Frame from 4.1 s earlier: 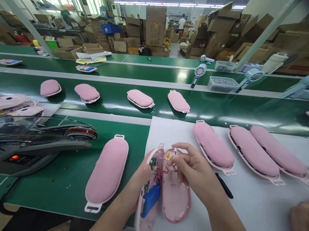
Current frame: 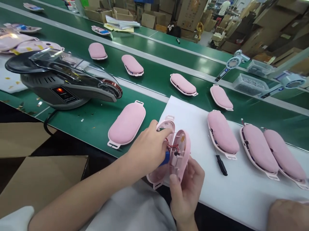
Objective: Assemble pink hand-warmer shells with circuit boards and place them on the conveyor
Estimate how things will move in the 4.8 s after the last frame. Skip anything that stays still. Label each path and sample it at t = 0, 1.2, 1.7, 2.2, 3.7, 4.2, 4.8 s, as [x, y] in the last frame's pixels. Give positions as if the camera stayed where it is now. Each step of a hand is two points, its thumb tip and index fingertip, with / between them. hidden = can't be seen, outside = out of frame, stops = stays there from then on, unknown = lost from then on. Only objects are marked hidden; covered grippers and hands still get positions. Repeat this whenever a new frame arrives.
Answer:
pink hand-warmer shell: [170, 155] [189, 186] [167, 151] [169, 155] [152, 154] [170, 147] [171, 146]
left hand: [164, 139]/[173, 134] [190, 178]/[191, 144] [175, 146]/[178, 131] [170, 145]/[176, 118] unknown
right hand: [173, 173]/[185, 157] [186, 151]/[171, 160] [205, 121]/[179, 122] [203, 115]/[177, 143] [174, 148]/[171, 132] [184, 148]/[185, 140] [188, 147]/[188, 137]

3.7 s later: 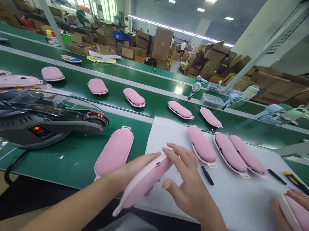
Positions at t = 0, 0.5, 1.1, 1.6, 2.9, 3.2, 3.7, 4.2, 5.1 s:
pink hand-warmer shell: [146, 180] [165, 164] [166, 163] [166, 159] [227, 119] stops
pink hand-warmer shell: [134, 98] [134, 98] [134, 98] [134, 98] [147, 105] [150, 161] [160, 174] [155, 174] [157, 172]
right hand: [164, 172]/[160, 156] [174, 168]/[173, 160] [177, 165]/[176, 155] [178, 162]/[172, 156] [145, 117]/[152, 107] [147, 177]/[153, 160] [177, 180]/[177, 168] [172, 179]/[160, 177] [160, 158]/[153, 153]

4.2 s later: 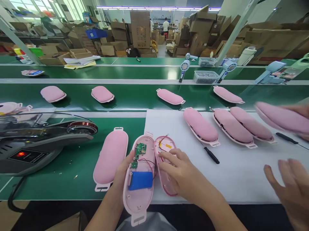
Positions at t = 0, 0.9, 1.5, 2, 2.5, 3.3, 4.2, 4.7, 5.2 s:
pink hand-warmer shell: [152, 172] [149, 167] [148, 166] [148, 168] [151, 171] [140, 184] [147, 184] [146, 176] [150, 170]
left hand: [139, 150]/[152, 156] [143, 156]/[152, 145] [143, 155]/[155, 146] [146, 160]/[155, 149] unknown
right hand: [172, 171]/[160, 173] [155, 153]/[147, 151] [149, 154]/[151, 159] [155, 157]/[154, 159] [157, 147]/[156, 146] [151, 149]/[153, 154] [153, 162]/[151, 168] [156, 163]/[158, 168] [183, 144]/[184, 142]

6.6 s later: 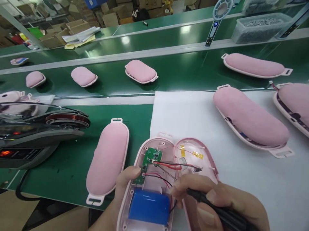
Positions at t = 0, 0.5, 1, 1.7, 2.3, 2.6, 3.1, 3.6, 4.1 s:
pink hand-warmer shell: [171, 189] [172, 187] [174, 186] [180, 202] [174, 214] [172, 211] [166, 206] [170, 208] [172, 210]
left hand: [144, 168]/[153, 167] [142, 172]/[145, 182] [147, 171]/[153, 184] [154, 168]/[144, 139] [161, 178]/[168, 161] [156, 182]/[165, 148] [153, 177]/[167, 156] [155, 181]/[151, 137] [158, 179]/[152, 137]

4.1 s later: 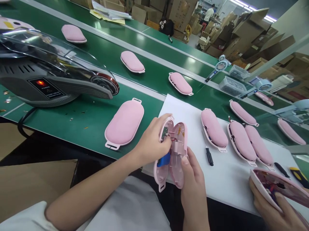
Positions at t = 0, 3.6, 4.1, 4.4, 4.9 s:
pink hand-warmer shell: [171, 154] [181, 183] [161, 169] [174, 163] [186, 150]
right hand: [183, 153]/[179, 145] [218, 135]/[194, 144] outside [272, 173]/[242, 154] [195, 156]/[195, 150]

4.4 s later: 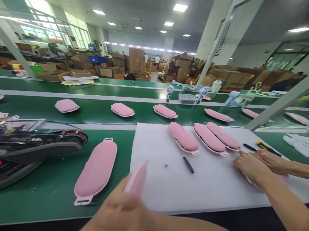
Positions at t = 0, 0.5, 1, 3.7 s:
pink hand-warmer shell: [136, 189] [156, 170] [158, 161] hidden
pink hand-warmer shell: [165, 112] [165, 112] [165, 112] [142, 163]
right hand: [199, 161]/[189, 155] [165, 173]/[163, 166] [167, 164]/[161, 161] [163, 164]/[163, 153]

